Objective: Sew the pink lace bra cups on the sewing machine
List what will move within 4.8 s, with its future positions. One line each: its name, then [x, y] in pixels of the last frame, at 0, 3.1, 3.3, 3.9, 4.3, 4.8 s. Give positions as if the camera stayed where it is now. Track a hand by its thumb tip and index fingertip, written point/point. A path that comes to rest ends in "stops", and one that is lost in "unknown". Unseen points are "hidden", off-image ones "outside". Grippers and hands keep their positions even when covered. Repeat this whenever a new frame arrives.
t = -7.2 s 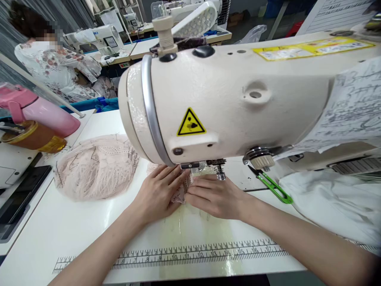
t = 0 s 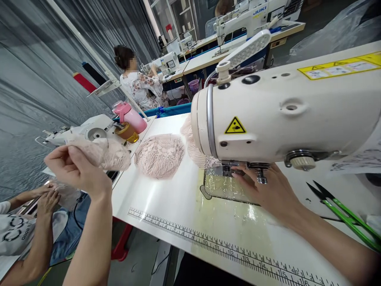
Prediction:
pink lace bra cup: [101, 154] [213, 199] [211, 189] [214, 187] [213, 183] [208, 180]
left hand: [71, 151]/[74, 150] [226, 191]/[232, 179] [218, 230]/[220, 224] [206, 207]/[211, 202] [217, 189]/[224, 196] [218, 196]/[223, 195]
right hand: [237, 173]/[234, 169] [247, 179]/[232, 181] [244, 186]/[235, 191] [242, 198]/[236, 200] [240, 195]/[229, 192] [236, 192]/[228, 194]

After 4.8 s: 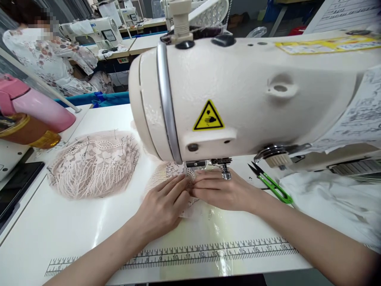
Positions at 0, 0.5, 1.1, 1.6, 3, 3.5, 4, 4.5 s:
pink lace bra cup: [171, 184] [170, 184] [171, 184] [173, 182] [169, 174] stops
left hand: [185, 200]/[189, 197] [184, 200]/[189, 198] [185, 200]/[191, 196] [183, 198]/[191, 193] [174, 185]/[184, 179] [181, 188]/[189, 170] [185, 188]/[191, 171] [184, 187]/[192, 178]
right hand: [201, 190]/[193, 193] [199, 196]/[192, 197] [201, 190]/[194, 192] [200, 188]/[194, 188] [197, 180]/[187, 183] [201, 175]/[193, 177] [202, 173]/[191, 171] [207, 173]/[193, 171]

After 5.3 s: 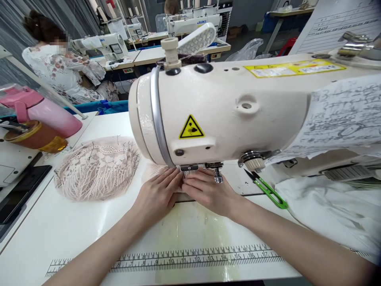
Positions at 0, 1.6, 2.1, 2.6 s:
right hand: [188, 184]/[184, 187] [208, 176]/[191, 173] [198, 177]/[190, 179] unknown

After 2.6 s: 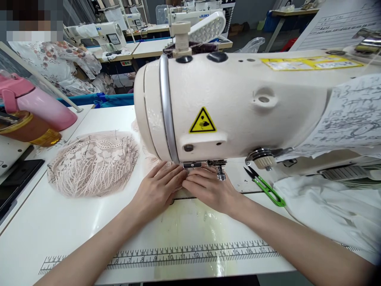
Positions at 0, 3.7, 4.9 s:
pink lace bra cup: [167, 168] [160, 166] [155, 156]
left hand: [176, 183]/[187, 172] [181, 183]/[186, 171] [181, 168]/[180, 164]

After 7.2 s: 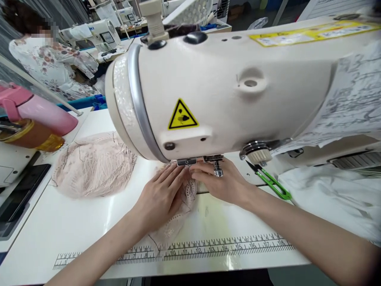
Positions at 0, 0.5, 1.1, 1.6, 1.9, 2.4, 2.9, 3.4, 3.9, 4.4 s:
pink lace bra cup: [173, 203] [171, 196] [169, 198] [168, 196] [167, 194] [172, 181] [168, 181] [168, 180] stops
left hand: [181, 190]/[191, 169] [179, 183]/[188, 165] [179, 182]/[188, 165] [176, 194]/[184, 179] [149, 231]/[161, 218] [166, 182]/[176, 182] [179, 185]/[189, 173] [182, 189]/[191, 170] [170, 187]/[187, 170] [168, 186]/[185, 167]

